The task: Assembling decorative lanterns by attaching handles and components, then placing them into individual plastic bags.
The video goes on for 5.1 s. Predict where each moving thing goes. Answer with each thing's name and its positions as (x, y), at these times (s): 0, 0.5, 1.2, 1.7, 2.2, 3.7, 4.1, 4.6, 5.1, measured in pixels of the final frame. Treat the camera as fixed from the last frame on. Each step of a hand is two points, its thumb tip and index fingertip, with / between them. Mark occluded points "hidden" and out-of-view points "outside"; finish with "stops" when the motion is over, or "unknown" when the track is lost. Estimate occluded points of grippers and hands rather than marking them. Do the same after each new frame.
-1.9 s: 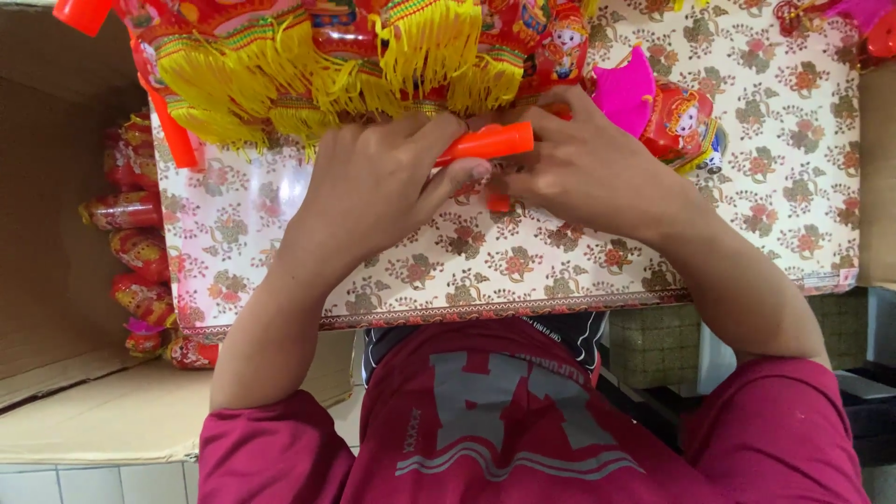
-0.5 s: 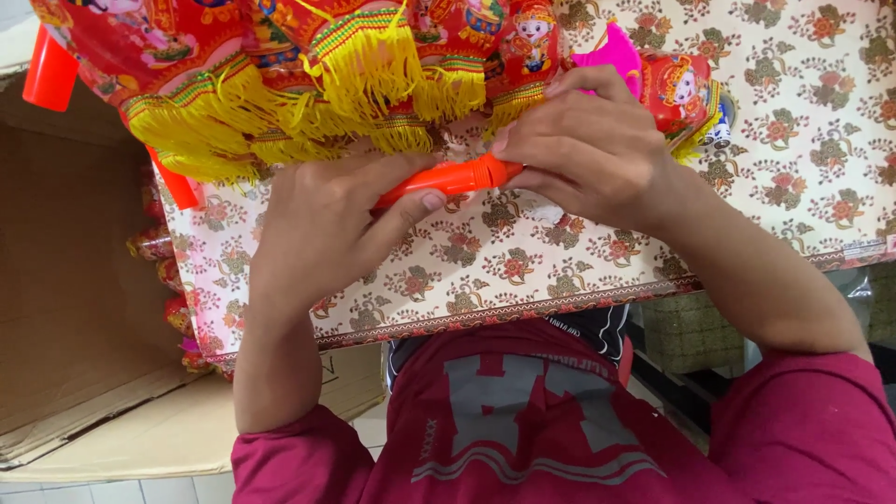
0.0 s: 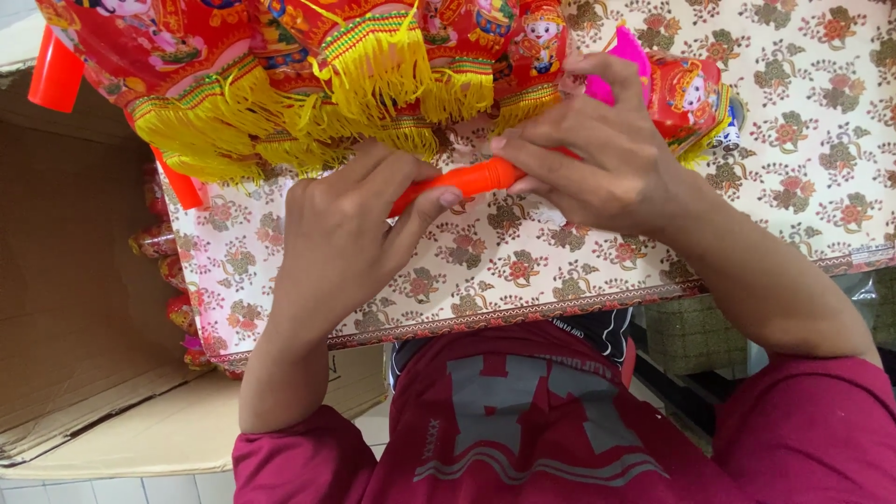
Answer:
small red lantern with pink roof: (678, 95) (678, 95) (678, 95) (678, 95) (678, 95) (678, 95) (673, 94) (668, 93) (643, 119)
orange plastic lantern handle: (451, 185) (454, 166) (463, 165) (472, 164) (480, 169) (499, 182) (502, 160) (481, 150) (431, 171)
left hand: (452, 191)/(429, 185) (449, 171)/(448, 136) (454, 173)/(444, 119) (460, 177)/(453, 149) (463, 181)/(462, 142) (509, 186)/(481, 157) (508, 173)/(488, 122) (513, 186)/(481, 155) (527, 241)/(468, 171)
right hand: (502, 181)/(496, 149) (516, 169)/(510, 133) (534, 170)/(522, 127) (543, 172)/(525, 126) (538, 174)/(523, 133) (536, 187)/(535, 149) (541, 172)/(549, 103) (650, 160)/(654, 24) (648, 200)/(671, 59)

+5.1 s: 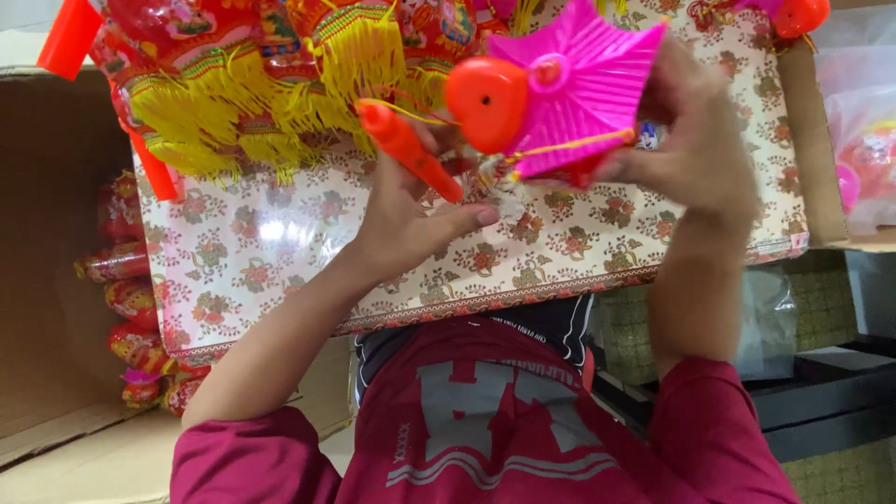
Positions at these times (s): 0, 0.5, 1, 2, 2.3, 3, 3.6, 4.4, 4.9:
small red lantern with pink roof: (581, 119) (462, 154) (444, 152) (515, 174) (480, 153) (484, 146) (485, 186) (484, 180) (493, 182)
orange plastic lantern handle: (409, 148) (335, 118) (314, 118) (409, 158) (396, 160) (402, 169) (383, 125) (388, 137) (381, 140)
crumpled white tissue: (501, 199) hidden hidden (618, 195) (528, 168) (512, 200) (635, 203) (559, 191) (524, 247)
left hand: (491, 212)/(440, 150) (414, 184)/(374, 115) (393, 181)/(360, 115) (487, 220)/(437, 160) (471, 202)/(426, 137) (487, 218)/(443, 149) (439, 215)/(439, 164) (469, 233)/(440, 127) (468, 240)/(436, 157)
right hand: (585, 169)/(595, 63) (541, 168)/(525, 143) (486, 215)/(481, 206) (606, 199)/(641, 189) (475, 251)/(552, 142) (529, 233)/(537, 163) (707, 180)/(672, 171) (563, 198)/(580, 179) (533, 243)/(544, 232)

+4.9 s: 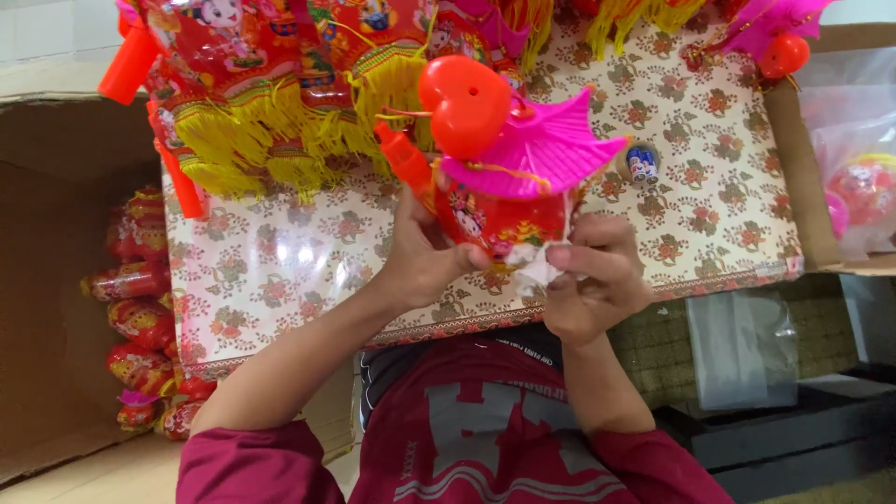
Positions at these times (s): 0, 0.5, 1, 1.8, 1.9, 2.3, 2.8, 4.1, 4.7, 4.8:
small red lantern with pink roof: (511, 203) (525, 197) (536, 216) (542, 249) (540, 241) (543, 253) (572, 247) (497, 158) (523, 182) (541, 180)
orange plastic lantern handle: (409, 162) (420, 151) (450, 210) (498, 278) (499, 272) (499, 287) (488, 261) (396, 99) (451, 182) (473, 182)
crumpled white tissue: (536, 266) (573, 235) (612, 201) (562, 254) (565, 240) (575, 229) (633, 245) hidden hidden hidden
left hand: (487, 256)/(457, 179) (509, 266)/(480, 161) (520, 288)/(490, 194) (534, 294)/(539, 261) (533, 292)/(539, 260) (519, 271)/(530, 245) (532, 288)/(544, 230) (472, 203)/(452, 152) (468, 170)/(449, 148) (480, 176)/(474, 148)
right hand: (547, 260)/(556, 251) (591, 204)/(594, 201) (583, 215)/(595, 206) (564, 262)/(574, 253) (562, 253)/(573, 242) (572, 220)/(572, 213) (608, 229)/(582, 177) (556, 165)/(563, 144) (566, 216)/(586, 161) (577, 217)/(603, 169)

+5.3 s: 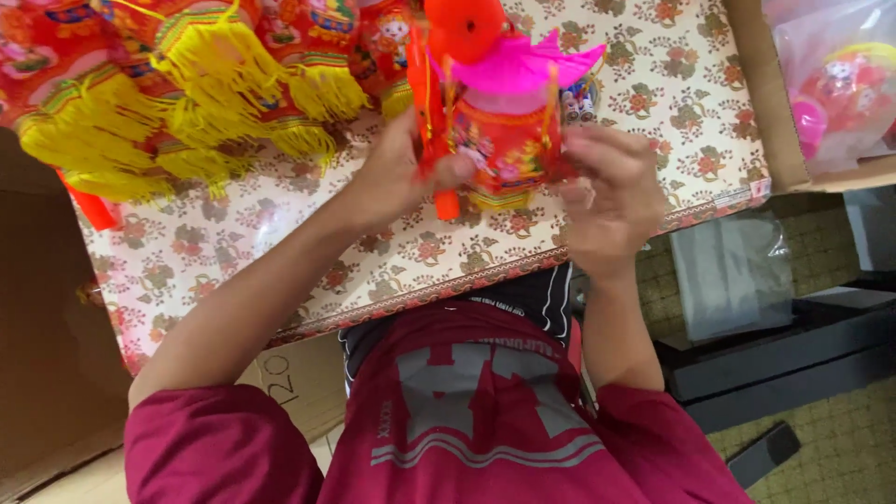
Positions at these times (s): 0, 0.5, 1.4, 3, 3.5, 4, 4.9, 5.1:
small red lantern with pink roof: (504, 133) (532, 123) (560, 171) (658, 159) (640, 193) (542, 93) (542, 26) (565, 123)
orange plastic lantern handle: (434, 133) (463, 124) (496, 159) (574, 206) (547, 208) (459, 162) (450, 126) (464, 197)
clear plastic bag: (731, 274) (731, 274) (731, 274) (735, 351) (715, 309) (697, 272) (593, 249) (690, 262)
left hand: (476, 170)/(478, 111) (497, 138)/(495, 111) (531, 193)/(516, 163) (640, 138)/(685, 142) (584, 153)/(657, 168) (465, 70)/(587, 69) (451, 14)/outside (527, 114)/(602, 97)
right hand: (563, 174)/(575, 132) (575, 175)/(603, 114) (772, 164)/(742, 153) (893, 323)/(880, 309) unknown

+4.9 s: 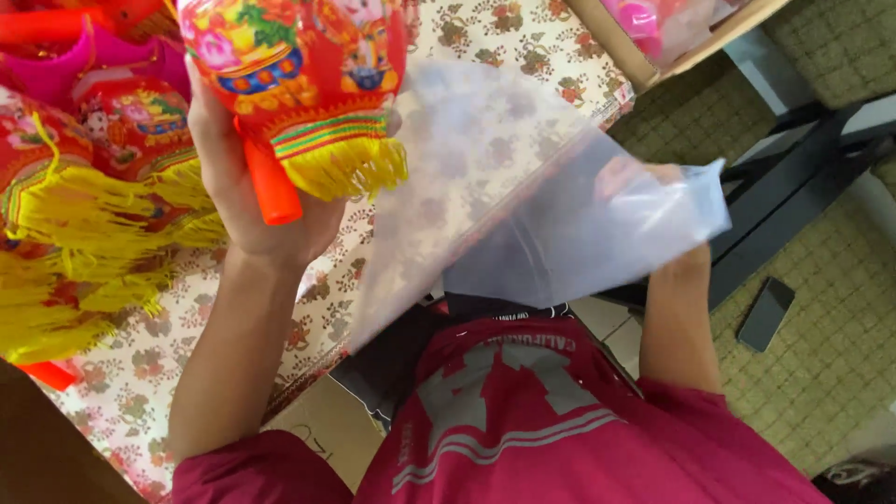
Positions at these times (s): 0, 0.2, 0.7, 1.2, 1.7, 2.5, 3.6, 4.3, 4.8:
small red lantern with pink roof: (301, 56) (355, 129) (556, 160) (541, 160) (564, 221) (541, 251) (600, 285) (528, 277) (547, 264)
orange plastic lantern handle: (269, 175) (295, 233) (481, 171) (464, 169) (482, 212) (476, 252) hidden (573, 194) (595, 208)
clear plastic bag: (525, 203) (625, 172) (640, 225) (564, 303) (608, 275) (569, 311) (689, 304) (575, 286) (606, 298)
left hand: (194, 88)/(295, 14) (303, 144)/(397, 89) (524, 170)/(516, 154) (512, 196)/(506, 149) (512, 289)/(573, 221) (466, 266)/(523, 234) (568, 286)/(551, 232) (508, 234)/(519, 220) (497, 209)/(496, 183)
right hand: (676, 206)/(623, 183) (833, 225)/(834, 186) (651, 206)/(672, 240) (578, 222)/(594, 234) (688, 228)/(683, 262) (639, 310)/(644, 310) (846, 393)/(832, 389) (686, 229)/(683, 252) (757, 276)/(798, 218)

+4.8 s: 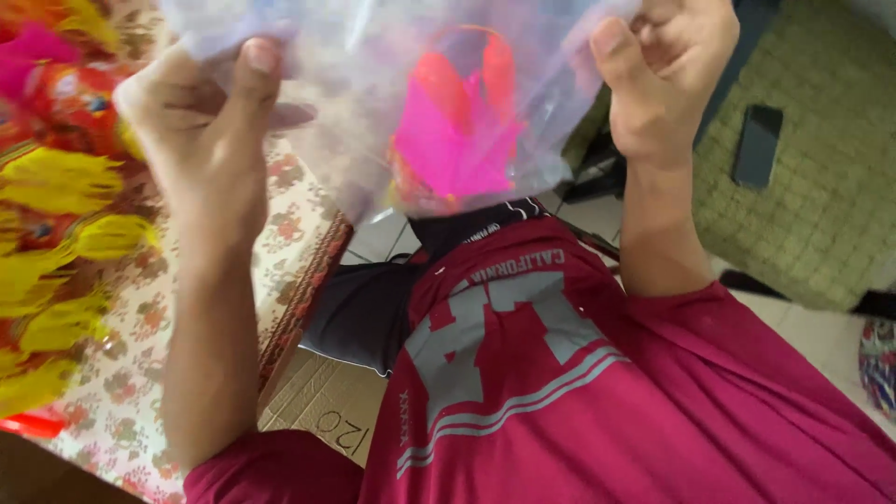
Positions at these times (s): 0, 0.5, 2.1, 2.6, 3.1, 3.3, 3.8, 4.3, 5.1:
small red lantern with pink roof: (451, 147) (506, 141) hidden outside outside outside outside outside hidden
orange plastic lantern handle: (498, 81) (579, 82) hidden outside outside outside outside outside hidden
clear plastic bag: (420, 98) outside hidden outside outside outside outside outside hidden
left hand: (269, 46)/(283, 34) outside unknown
right hand: (611, 28)/outside outside unknown

